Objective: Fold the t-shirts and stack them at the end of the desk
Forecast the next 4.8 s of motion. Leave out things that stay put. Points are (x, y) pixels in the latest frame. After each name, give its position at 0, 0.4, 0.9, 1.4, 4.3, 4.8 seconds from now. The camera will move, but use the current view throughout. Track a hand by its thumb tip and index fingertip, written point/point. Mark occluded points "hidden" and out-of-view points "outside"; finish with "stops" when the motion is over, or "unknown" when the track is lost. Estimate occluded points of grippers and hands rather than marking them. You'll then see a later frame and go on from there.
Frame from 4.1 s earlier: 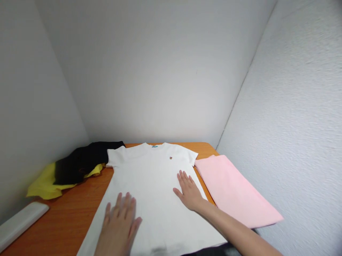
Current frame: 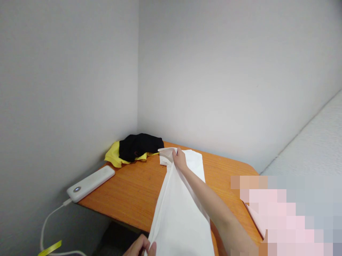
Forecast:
white t-shirt: (179, 203) (177, 205) (185, 203) (196, 200) (204, 180) (195, 184)
right hand: (173, 151)/(173, 153) (167, 159)/(167, 157) (193, 165)/(195, 160) (191, 167)/(194, 159) unknown

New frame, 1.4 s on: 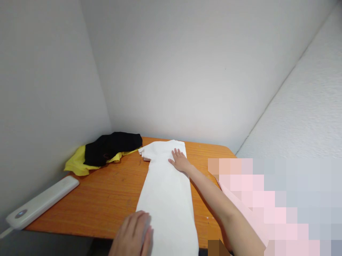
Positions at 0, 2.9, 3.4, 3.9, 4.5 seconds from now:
white t-shirt: (167, 196) (174, 174) (169, 178) (168, 181) (165, 181)
left hand: (158, 231)/(159, 216) (168, 157)/(171, 152) (157, 166)/(164, 155) (154, 166)/(163, 157) (154, 167)/(162, 160)

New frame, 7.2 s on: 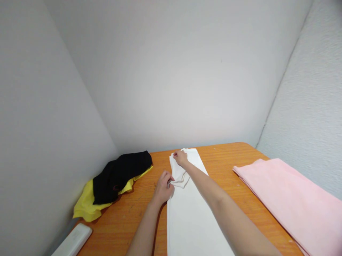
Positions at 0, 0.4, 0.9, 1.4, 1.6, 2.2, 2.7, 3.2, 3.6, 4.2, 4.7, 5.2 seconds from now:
white t-shirt: (191, 206) (194, 206) (197, 208) (216, 246) (216, 246) (216, 246) (216, 246) (213, 250) (212, 249) outside stops
left hand: (168, 186)/(173, 182) (169, 187)/(177, 184) (171, 184)/(176, 185) (189, 191)/(186, 176) (189, 192)/(187, 176) (194, 220)/(193, 198) outside outside outside (227, 248)/(229, 235) (190, 223)/(192, 201) outside
right hand: (175, 156)/(174, 157) (177, 167)/(176, 161) (178, 174)/(178, 163) (181, 173)/(178, 164) (184, 173)/(179, 162) (206, 200)/(201, 181) (205, 197)/(200, 180) (202, 198)/(198, 180) (202, 198)/(198, 180) (203, 208)/(196, 186) outside/(205, 243) outside

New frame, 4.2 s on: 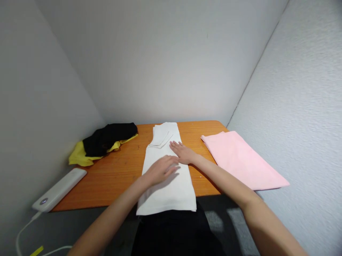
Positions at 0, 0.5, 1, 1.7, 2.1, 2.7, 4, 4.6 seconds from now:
white t-shirt: (167, 174) (167, 174) (167, 174) (163, 172) (166, 175) (166, 164) (169, 163) (168, 156)
left hand: (177, 171)/(181, 167) (160, 166)/(164, 155) (147, 217)/(160, 189) (138, 209)/(146, 202) (135, 189)/(139, 187) (152, 142)/(151, 144) (159, 167)/(155, 158) (160, 169)/(156, 159)
right hand: (171, 159)/(169, 147) (176, 196)/(166, 172) (199, 203)/(181, 189) (196, 201)/(185, 193) (205, 186)/(199, 186) (180, 140)/(182, 143) (177, 138)/(178, 136) (164, 177)/(168, 159)

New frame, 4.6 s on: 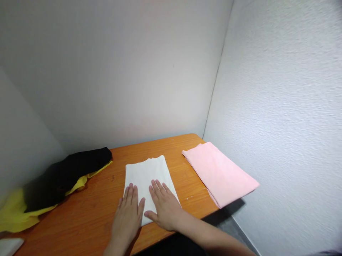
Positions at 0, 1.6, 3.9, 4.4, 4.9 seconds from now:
white t-shirt: (150, 183) (192, 195) (186, 165) stops
black printed t-shirt: (64, 176) (64, 176) (72, 170) (71, 156) (143, 177)
left hand: (142, 202)/(137, 189) (156, 183)/(150, 184) (63, 193)/(64, 182) (59, 151)/(63, 149) (151, 221)/(158, 194)
right hand: (147, 213)/(150, 187) (213, 203)/(215, 198) unknown

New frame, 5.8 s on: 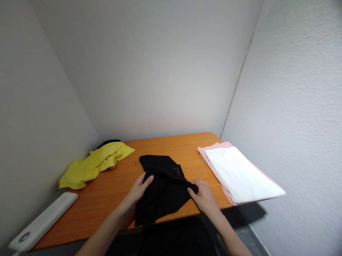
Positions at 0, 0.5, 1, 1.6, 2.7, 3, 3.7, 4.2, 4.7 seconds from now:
black printed t-shirt: (163, 187) (155, 186) (155, 209) (163, 184) (164, 184) (164, 184) (164, 184) (164, 181) (158, 181)
left hand: (154, 175)/(155, 172) (96, 161)/(96, 147) (73, 148)/(78, 147) (151, 167)/(149, 158) (159, 157)/(159, 151) (159, 156)/(159, 151) (149, 173)/(147, 164) (122, 173)/(124, 174) (128, 200)/(126, 207)
right hand: (192, 187)/(193, 189) (203, 169)/(200, 174) (220, 134)/(223, 139) (171, 163)/(175, 154) (162, 158)/(164, 150) (163, 157)/(164, 150) (171, 180)/(172, 166) (178, 176)/(179, 165) (136, 171)/(134, 164)

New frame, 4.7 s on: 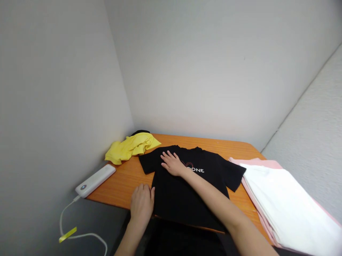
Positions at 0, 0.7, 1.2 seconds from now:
left hand: (153, 188)/(150, 193) (152, 187)/(146, 189) (239, 237)/(231, 218)
right hand: (162, 164)/(161, 156) (162, 157)/(162, 149) (212, 151)/(214, 153)

